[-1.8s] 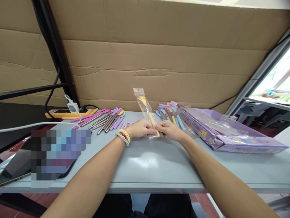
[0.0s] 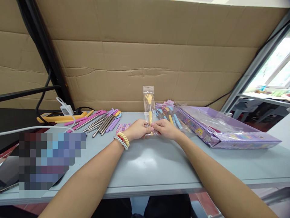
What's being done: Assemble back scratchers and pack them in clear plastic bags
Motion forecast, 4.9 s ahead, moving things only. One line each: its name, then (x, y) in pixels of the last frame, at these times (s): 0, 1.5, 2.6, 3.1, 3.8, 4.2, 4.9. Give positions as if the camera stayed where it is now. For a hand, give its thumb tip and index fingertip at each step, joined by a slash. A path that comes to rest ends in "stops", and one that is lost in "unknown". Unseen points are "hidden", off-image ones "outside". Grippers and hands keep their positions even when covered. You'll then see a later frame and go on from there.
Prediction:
yellow back scratcher in clear bag: (150, 110) (144, 106) (139, 102) (147, 105) stops
left hand: (155, 129)/(151, 133) (143, 127)/(141, 129) (137, 125)/(137, 127) (139, 130)/(138, 132) stops
right hand: (150, 124)/(156, 133) (155, 132)/(154, 129) (154, 133)/(154, 129) (154, 130)/(153, 127) (179, 118)/(181, 113) (171, 121)/(175, 120) (169, 123)/(173, 119)

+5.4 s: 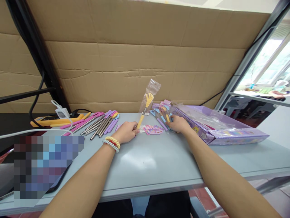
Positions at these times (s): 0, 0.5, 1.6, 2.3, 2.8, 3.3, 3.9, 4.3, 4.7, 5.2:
yellow back scratcher in clear bag: (146, 106) (145, 104) (142, 102) (137, 102) (144, 110) (144, 119) (144, 119) (144, 122) (146, 123) (148, 124)
purple label card: hidden hidden (160, 119) (159, 117) (162, 113) (161, 115) (162, 111) (164, 111) (165, 109) (168, 110)
left hand: (138, 131)/(137, 133) (138, 129)/(137, 131) (136, 127)/(136, 127) (129, 120)/(131, 115) (132, 126)/(131, 127) (132, 133)/(131, 131) (131, 136)/(133, 133) (132, 137)/(135, 136) stops
right hand: (166, 123)/(170, 118) (163, 119)/(166, 115) (154, 121)/(156, 122) (155, 116)/(160, 117) (158, 118)/(160, 111) (161, 111)/(162, 115) (160, 116)/(161, 113) (162, 112)/(162, 113) (167, 111)/(166, 114) (168, 112)/(171, 113)

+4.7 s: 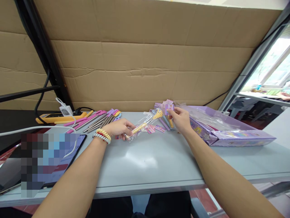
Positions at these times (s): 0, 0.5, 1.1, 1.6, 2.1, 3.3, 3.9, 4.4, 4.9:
purple label card: (168, 108) (171, 110) (175, 107) (178, 107) (175, 107) (169, 111) (168, 111) (168, 112) (170, 112)
right hand: (169, 110)/(168, 113) (170, 111)/(173, 113) (172, 109)/(179, 109) (176, 107)/(177, 106) (174, 107)/(179, 108) (173, 109)/(172, 109) (168, 113)/(171, 109) (169, 110)/(170, 111) (170, 110)/(170, 111)

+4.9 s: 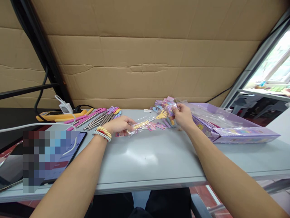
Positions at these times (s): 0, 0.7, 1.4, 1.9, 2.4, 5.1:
yellow back scratcher in clear bag: (152, 120) (147, 103) (150, 99) (143, 104) (144, 103) (174, 112)
purple label card: (171, 110) (156, 81) (153, 71) (139, 79) (140, 78) (168, 97)
left hand: (135, 131)/(138, 130) (142, 128)/(140, 123) (151, 127)/(147, 124) (150, 127)/(146, 125) (151, 127)/(149, 125) unknown
right hand: (171, 107)/(171, 108) (164, 109)/(167, 111) (147, 129)/(147, 129) (148, 129)/(150, 129) (147, 130)/(147, 130) unknown

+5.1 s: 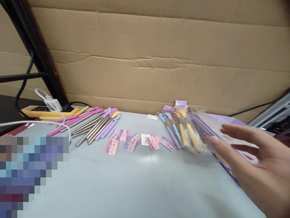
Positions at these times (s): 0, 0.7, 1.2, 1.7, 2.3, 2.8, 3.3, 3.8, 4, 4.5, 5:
pink label card: (152, 143) (152, 143) (152, 143) (152, 143) (153, 143) (151, 143) (144, 141) (143, 137) (141, 138) stops

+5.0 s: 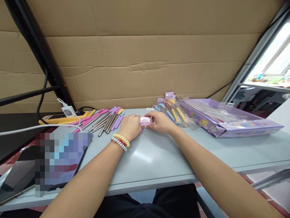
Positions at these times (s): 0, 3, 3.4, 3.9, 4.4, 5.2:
metal rod with purple scratcher head: hidden hidden hidden (112, 111) (114, 110) (150, 112)
left hand: (142, 125)/(139, 122) (132, 146)/(127, 142) (138, 120)/(135, 115) (113, 117)/(111, 118) (112, 118)/(112, 118) (148, 116)/(143, 118)
right hand: (147, 125)/(145, 119) (147, 125)/(145, 119) (147, 126)/(148, 122) (147, 126)/(151, 122) (146, 124)/(150, 118) (153, 106)/(154, 110)

